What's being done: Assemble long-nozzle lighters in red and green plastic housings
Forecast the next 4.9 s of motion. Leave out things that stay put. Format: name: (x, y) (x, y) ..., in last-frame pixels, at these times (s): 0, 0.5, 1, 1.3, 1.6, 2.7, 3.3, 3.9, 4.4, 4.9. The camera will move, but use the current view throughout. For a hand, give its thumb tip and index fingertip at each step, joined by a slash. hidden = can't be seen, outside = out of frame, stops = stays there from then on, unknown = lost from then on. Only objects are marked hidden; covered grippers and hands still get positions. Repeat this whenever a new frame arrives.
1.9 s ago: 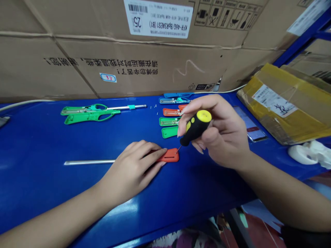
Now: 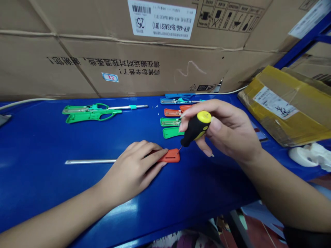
right hand: (210, 126)/(189, 115) (211, 128)/(189, 115) (208, 131)/(190, 110) (197, 139)/(200, 117) (210, 126)/(192, 112) (209, 132)/(199, 123) (201, 141)/(203, 124) (201, 141)/(196, 122) (196, 148)/(196, 123) (207, 136)/(184, 119)

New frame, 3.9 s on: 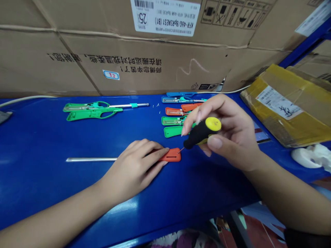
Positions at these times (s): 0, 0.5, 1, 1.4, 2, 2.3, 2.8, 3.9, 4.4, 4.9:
black and yellow screwdriver: (200, 133) (201, 134) (199, 134) (199, 130) (198, 132) (196, 127) (198, 130) (201, 128) (203, 131) (198, 131)
right hand: (204, 141)/(200, 121) (199, 148)/(200, 122) (211, 135)/(188, 117) (193, 143)/(190, 117) (196, 145)/(196, 123) (209, 127)/(192, 112) (194, 143)/(192, 117) (194, 139)/(198, 120) (193, 145)/(203, 125) (201, 141)/(196, 122)

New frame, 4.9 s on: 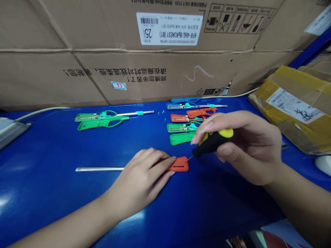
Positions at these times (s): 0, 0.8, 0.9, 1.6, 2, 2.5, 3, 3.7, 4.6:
right hand: (213, 154)/(207, 134) (203, 153)/(205, 138) (211, 152)/(202, 137) (220, 154)/(203, 138) (198, 154)/(204, 134) (211, 157)/(210, 139) (212, 158)/(211, 122) (206, 153)/(206, 131) (206, 151)/(216, 136)

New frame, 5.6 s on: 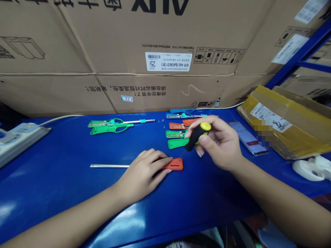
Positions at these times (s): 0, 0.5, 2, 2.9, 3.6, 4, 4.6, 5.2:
black and yellow screwdriver: (196, 136) (188, 141) (202, 114) (143, 114) (146, 113) stops
red long-nozzle lighter: (169, 165) (158, 158) (97, 141) stops
green lighter housing half: (179, 143) (179, 143) (179, 143) (179, 143) (179, 143) (179, 143) (169, 160) (137, 141)
lighter fuel tank with wired metal nozzle: (182, 134) (182, 134) (182, 134) (182, 134) (182, 134) (182, 134) (182, 134) (193, 134)
left hand: (169, 169)/(175, 162) (159, 162)/(165, 156) (151, 158)/(157, 155) (150, 158)/(159, 154) (154, 154)/(161, 150) (158, 157)/(165, 148) (164, 168)/(169, 160) (139, 144)/(141, 143)
right hand: (199, 136)/(195, 128) (181, 144)/(178, 140) (200, 117)/(196, 113) (147, 116)/(145, 111) (205, 134)/(202, 133) (201, 140)/(197, 137) (179, 164)/(179, 167) (193, 137)/(193, 136)

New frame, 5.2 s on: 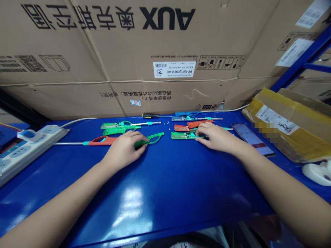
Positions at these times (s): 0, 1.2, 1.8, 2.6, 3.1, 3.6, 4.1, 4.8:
green lighter housing half: (187, 136) (176, 159) (177, 160) (177, 159) (177, 158) (176, 159) (178, 171) (178, 171)
lighter fuel tank with wired metal nozzle: (197, 135) (189, 153) (187, 146) (184, 144) (182, 141) (180, 140) (183, 138) (179, 139)
small teal trigger piece: (192, 134) (179, 154) (177, 152) (191, 146) (191, 147) (182, 143) stops
left hand: (146, 144)/(148, 143) (165, 164)/(171, 157) (166, 165)/(171, 158) (164, 159)/(168, 155) (164, 157)/(167, 149) (165, 165)/(169, 157) (168, 178)/(173, 168) (157, 149)/(159, 147)
right hand: (197, 139)/(197, 138) (195, 150)/(198, 151) (194, 144)/(197, 144) (197, 142)/(193, 140) (194, 148)/(191, 145) (188, 141)/(186, 141) (201, 140)/(201, 140) (186, 148)/(186, 147)

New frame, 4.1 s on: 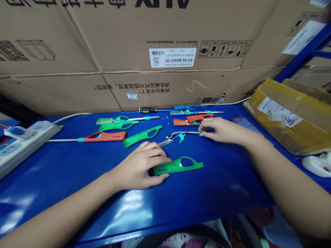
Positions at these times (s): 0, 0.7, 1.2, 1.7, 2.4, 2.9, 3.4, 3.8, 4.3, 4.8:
green lighter housing half: (142, 136) (142, 136) (146, 128) (142, 132) (146, 128) stops
lighter fuel tank with wired metal nozzle: (182, 133) (178, 133) (176, 132) (178, 131) (179, 136) (179, 133) (181, 134) (184, 136) (186, 146) (178, 150)
left hand: (167, 174)/(173, 163) (156, 144)/(158, 142) (152, 140)/(154, 136) (145, 136)/(146, 133) (154, 143)/(156, 136) (156, 143)/(156, 141) (156, 144)/(157, 141) (155, 143)/(159, 138) (159, 153)/(166, 149) (161, 154)/(167, 150)
right hand: (201, 134)/(200, 134) (186, 142)/(186, 142) (184, 144)/(183, 144) (189, 134)/(185, 131) (191, 133)/(190, 134) (191, 131)/(189, 132) (194, 135)/(192, 135) (199, 138)/(201, 137) (204, 149)/(207, 148) (183, 152)/(182, 153)

